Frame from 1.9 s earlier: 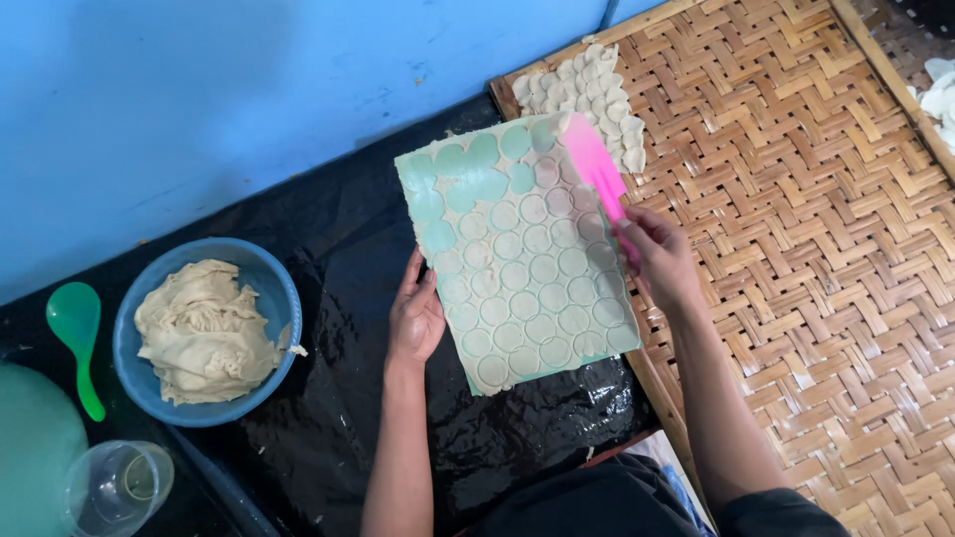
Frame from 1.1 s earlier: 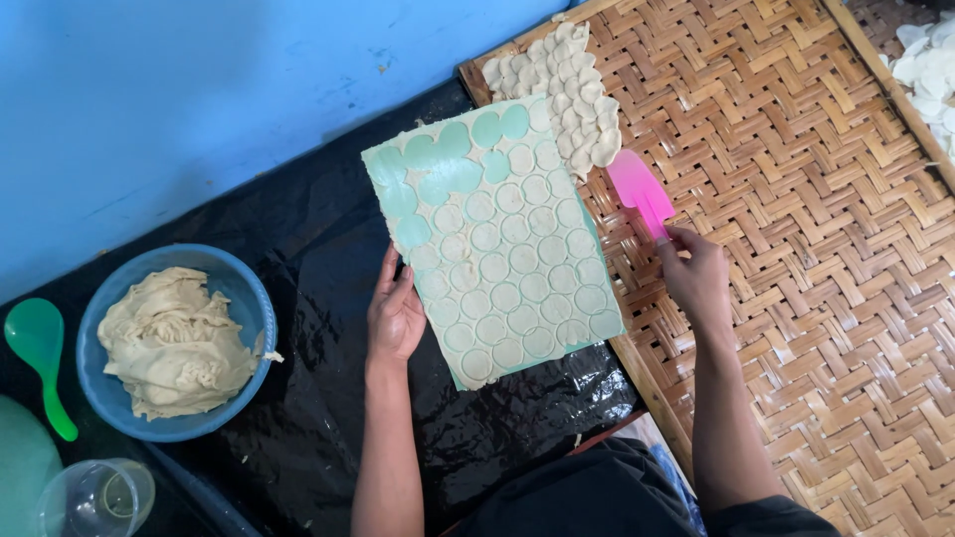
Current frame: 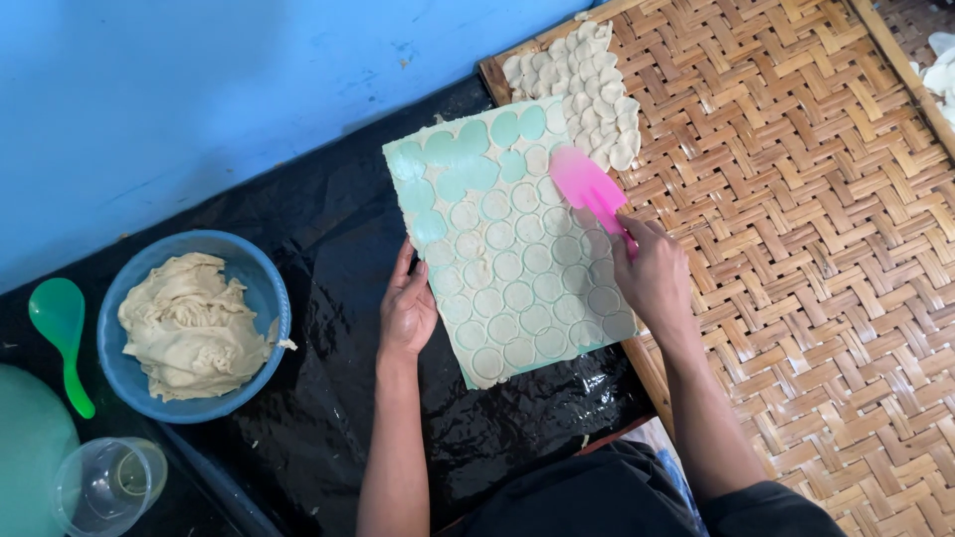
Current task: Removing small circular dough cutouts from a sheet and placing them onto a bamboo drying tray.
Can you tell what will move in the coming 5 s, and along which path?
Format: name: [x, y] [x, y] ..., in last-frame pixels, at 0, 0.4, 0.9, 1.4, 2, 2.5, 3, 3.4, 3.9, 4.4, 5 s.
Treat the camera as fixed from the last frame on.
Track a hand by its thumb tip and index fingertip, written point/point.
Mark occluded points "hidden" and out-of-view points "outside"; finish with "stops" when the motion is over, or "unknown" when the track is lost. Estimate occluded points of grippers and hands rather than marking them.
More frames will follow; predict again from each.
pink spatula: [594, 191] [587, 190] [605, 176] [656, 44] [655, 44] [587, 149] [579, 212] [573, 213] [566, 211] [642, 74] [644, 77]
round dough cutout: [537, 160] [539, 157] [562, 136] [624, 6] [603, 29] stops
round dough cutout: [525, 197] [525, 197] [525, 197] [525, 197] [525, 197] [525, 197] [525, 197] [525, 197] [520, 189] [613, 55] [607, 50]
right hand: [617, 238]/[622, 216] [609, 237]/[611, 219] [635, 231]/[625, 218] [671, 94]/[670, 86] [669, 85]/[675, 71] [617, 192]/[617, 178] [611, 256]/[611, 233] [606, 253]/[608, 232] [612, 258]/[601, 245] [656, 119]/[657, 111] [658, 116]/[662, 107]

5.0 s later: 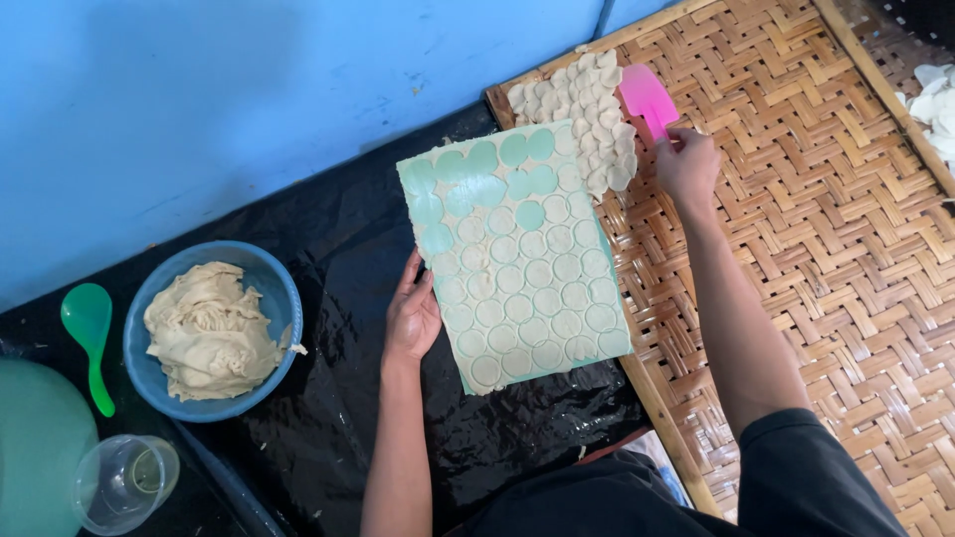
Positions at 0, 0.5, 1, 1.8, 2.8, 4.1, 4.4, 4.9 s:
pink spatula: [651, 103] [631, 123] [618, 184] [594, 183] [655, 110] [626, 208] [630, 214] [614, 213]
round dough cutout: [563, 139] [563, 139] [563, 139] [560, 140] [623, 80] [625, 99] stops
right hand: [664, 140]/[669, 131] [650, 170]/[654, 156] [636, 227]/[643, 218] [614, 227]/[616, 217] [673, 149]/[674, 145] [650, 248]/[655, 234] [653, 254]/[659, 239] [636, 250]/[641, 242]

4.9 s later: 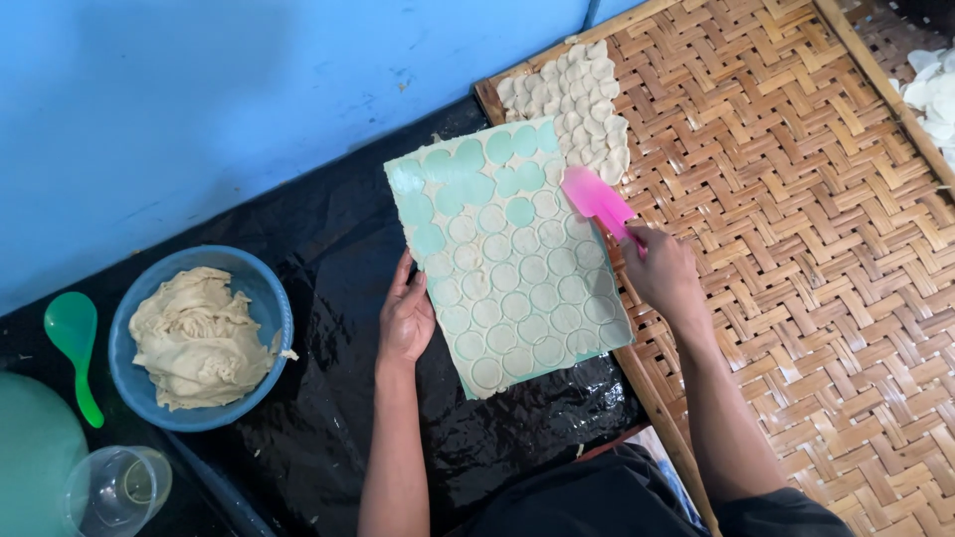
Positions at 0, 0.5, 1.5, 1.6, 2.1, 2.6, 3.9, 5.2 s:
pink spatula: [601, 203] [603, 186] [657, 126] [660, 126] [602, 178] [559, 223] [560, 219] [543, 233]
round dough cutout: [555, 172] [568, 149] [616, 97] stops
right hand: [625, 240]/[629, 231] [635, 233]/[625, 227] [673, 163]/[680, 153] [676, 164]/[685, 156] [635, 222]/[639, 204] [594, 266]/[597, 246] [593, 262]/[598, 246] [587, 272]/[582, 263]

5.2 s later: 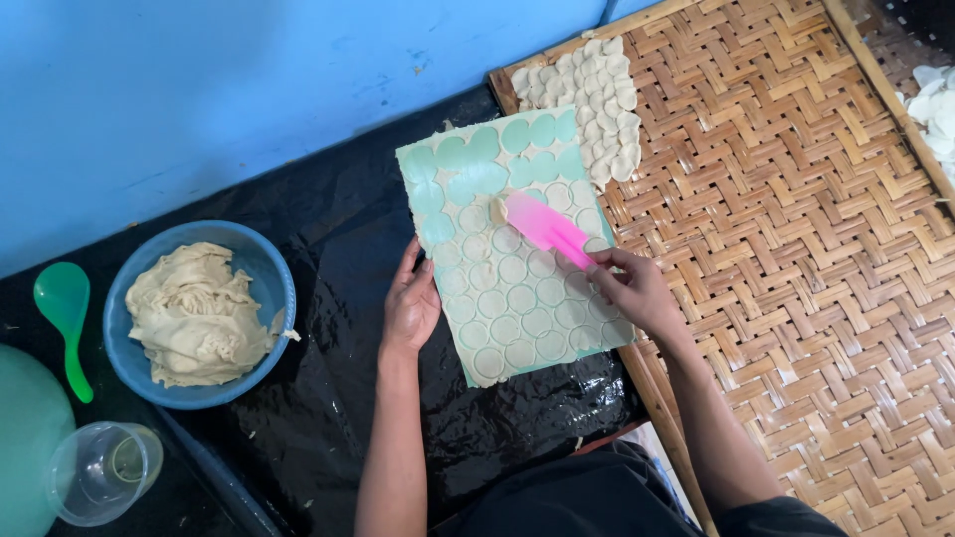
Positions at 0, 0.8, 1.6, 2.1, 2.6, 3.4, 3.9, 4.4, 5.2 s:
pink spatula: [551, 230] [662, 56] [664, 54] [601, 145] [537, 226] [532, 226] [533, 229] [527, 229] [556, 253]
round dough cutout: [500, 209] [630, 25] [630, 33] stops
round dough cutout: [475, 218] [475, 218] [475, 218] [475, 218] [475, 218] [475, 218] [475, 218] [475, 218] [513, 216]
right hand: [592, 271]/[588, 261] [675, 96]/[676, 99] [681, 93]/[689, 86] [631, 192]/[632, 182] [576, 268]/[578, 249] [569, 263]/[572, 249] [568, 269]/[572, 256] [563, 271]/[565, 255] [586, 313]/[580, 298]

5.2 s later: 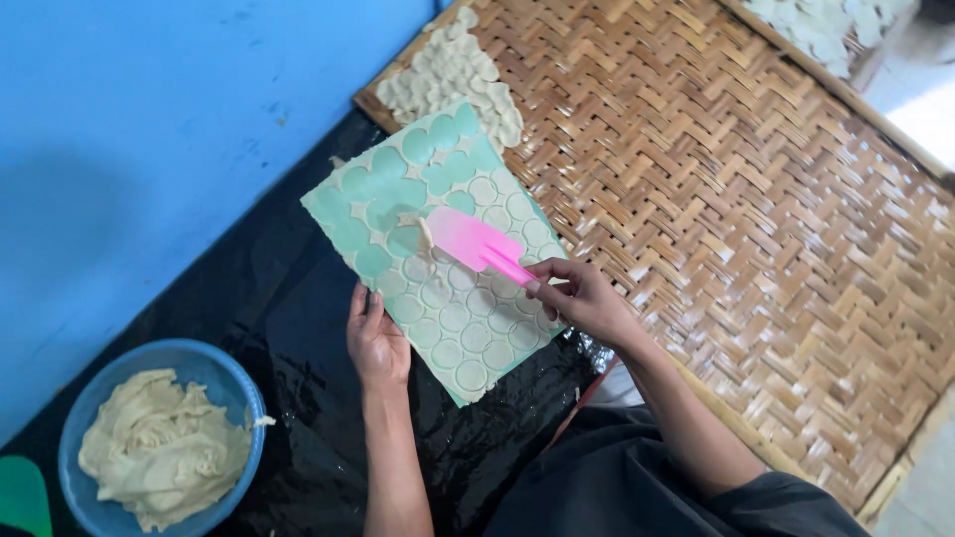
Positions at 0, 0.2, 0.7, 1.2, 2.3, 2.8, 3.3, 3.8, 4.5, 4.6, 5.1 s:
green plastic sheet with dough circles: [445, 254] [461, 257] [464, 267] [468, 280] [475, 278] [474, 276] [474, 277] [469, 274] [475, 291] [469, 292] [439, 295]
pink spatula: [482, 248] [509, 249] [515, 242] [532, 159] [504, 51] [498, 48] [514, 49] [511, 44] [537, 186] [532, 192] [526, 226]
round dough cutout: [427, 231] [456, 226] [469, 219] [485, 137] [468, 36] [464, 40] [468, 44] [468, 44] [468, 44] [468, 44] hidden
left hand: [376, 293]/[371, 266] [386, 292]/[387, 264] [387, 299]/[394, 276] [386, 312]/[389, 287] [387, 310]/[390, 285] [387, 310]/[391, 285] [388, 309]/[392, 286] [382, 309]/[386, 286] [381, 301]/[379, 289] [376, 302]/[375, 291] [344, 310]/[345, 291]
right hand: [531, 289]/[521, 278] [552, 296]/[547, 291] [560, 289]/[552, 285] [575, 206]/[568, 198] [529, 77]/[530, 80] [525, 74]/[525, 79] [538, 73]/[547, 71] [545, 81]/[547, 68] [576, 229]/[576, 212] [573, 235]/[572, 223] [569, 255]/[570, 238]

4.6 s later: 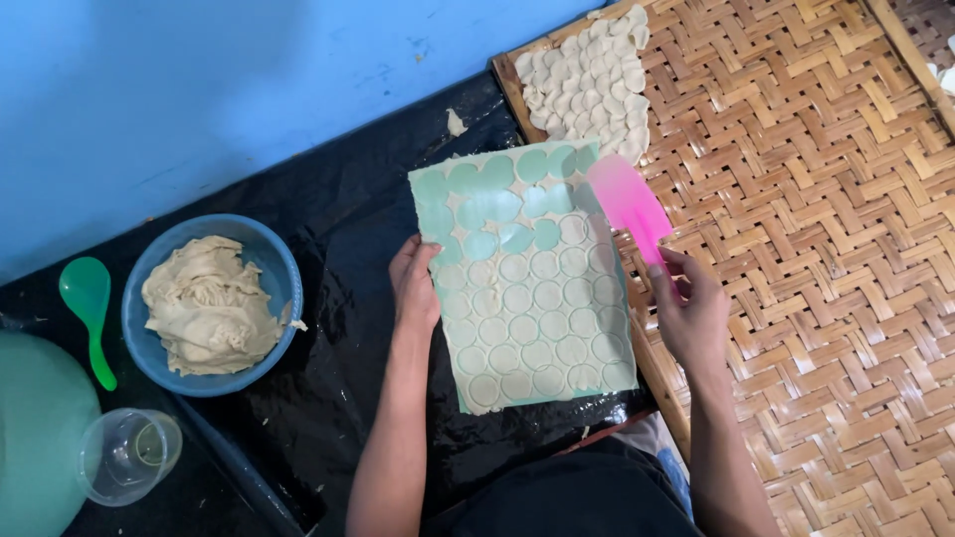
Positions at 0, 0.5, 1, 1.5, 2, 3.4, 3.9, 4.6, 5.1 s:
green plastic sheet with dough circles: [524, 276] [495, 266] [489, 263] [488, 265] [487, 264] [490, 263] [488, 264] [455, 242] [455, 243]
pink spatula: [633, 207] [611, 238] [626, 253] [619, 245] [608, 249] [680, 66] [597, 147] [594, 231] [586, 235]
round dough cutout: hidden hidden [564, 214] [564, 214] [562, 215] [643, 34] stops
left hand: [435, 247]/[438, 236] [405, 241]/[413, 225] [397, 241]/[404, 226] [397, 244]/[404, 227] [397, 243]/[404, 227] [399, 240]/[406, 219] [398, 240]/[404, 220] [362, 233]/[367, 215] [362, 234]/[366, 215]
right hand: [654, 268]/[659, 255] [641, 286]/[650, 270] [652, 298]/[661, 288] [644, 289]/[655, 283] [639, 294]/[643, 285] [697, 108]/[697, 109] [632, 193]/[636, 181] [623, 268]/[633, 258] [614, 271]/[628, 269]

